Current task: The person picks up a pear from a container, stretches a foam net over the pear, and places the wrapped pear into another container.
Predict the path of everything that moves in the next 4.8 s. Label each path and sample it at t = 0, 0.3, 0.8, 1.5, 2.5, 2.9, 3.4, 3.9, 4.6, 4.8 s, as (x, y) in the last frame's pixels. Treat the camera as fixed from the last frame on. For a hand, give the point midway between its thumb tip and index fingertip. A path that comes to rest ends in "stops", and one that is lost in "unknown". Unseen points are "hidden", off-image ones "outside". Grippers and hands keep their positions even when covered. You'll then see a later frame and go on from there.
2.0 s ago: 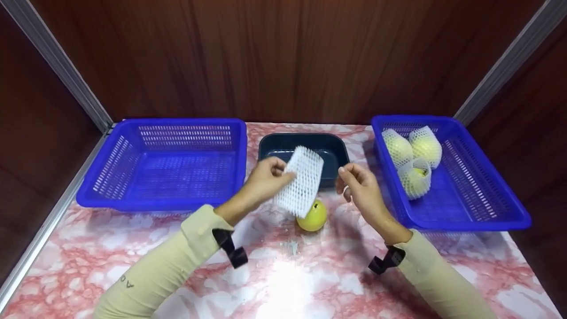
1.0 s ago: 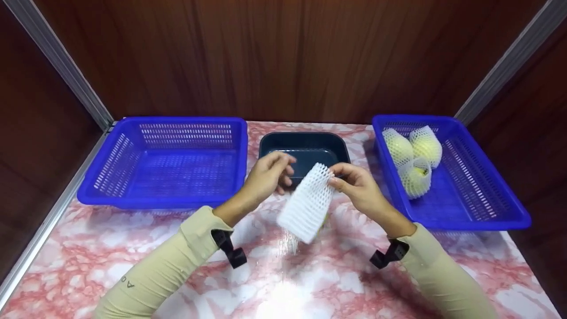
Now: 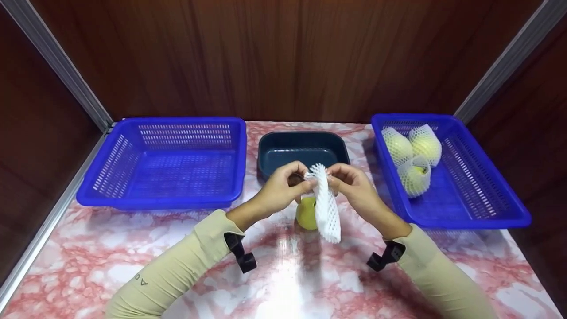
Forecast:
white foam net sleeve: (325, 204) (321, 190) (316, 187) (316, 198) (313, 201) (310, 206) stops
left hand: (316, 179) (307, 169) (304, 170) (305, 193) (310, 206) stops
right hand: (329, 175) (335, 172) (335, 178) (329, 196) (324, 205) (324, 207) (324, 205) (320, 207) stops

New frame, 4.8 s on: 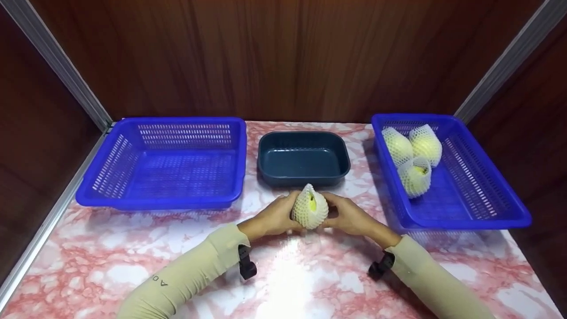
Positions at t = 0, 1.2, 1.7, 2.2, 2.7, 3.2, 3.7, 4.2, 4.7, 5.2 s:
white foam net sleeve: (310, 208) (316, 182) (314, 181) (319, 181) (317, 181) (317, 179) (317, 181) (315, 182) (318, 182) (320, 188)
yellow-green pear: (310, 209) (316, 182) (315, 181) (319, 181) (317, 182) (317, 180) (317, 183) (315, 184) (318, 185) (320, 189)
left hand: (311, 210) (307, 176) (307, 178) (306, 178) (303, 180) (306, 179) (311, 180) stops
right hand: (318, 207) (330, 182) (330, 180) (335, 178) (337, 174) (339, 171) (330, 174) (322, 182) (327, 181) (329, 187)

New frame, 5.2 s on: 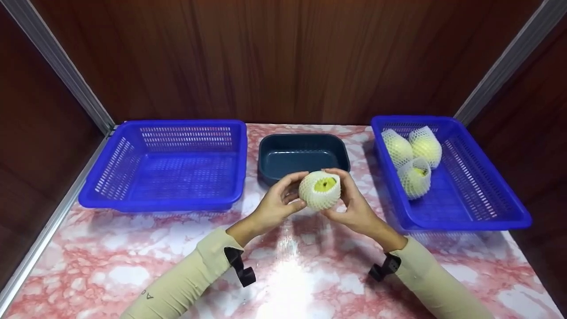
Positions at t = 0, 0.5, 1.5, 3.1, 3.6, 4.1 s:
white foam net sleeve: (320, 190) (331, 186) (429, 117) hidden hidden hidden
yellow-green pear: (320, 191) (330, 189) (422, 122) hidden hidden hidden
left hand: (312, 185) (314, 174) (384, 197) (417, 220) (416, 219) unknown
right hand: (328, 188) (339, 180) (434, 116) unknown

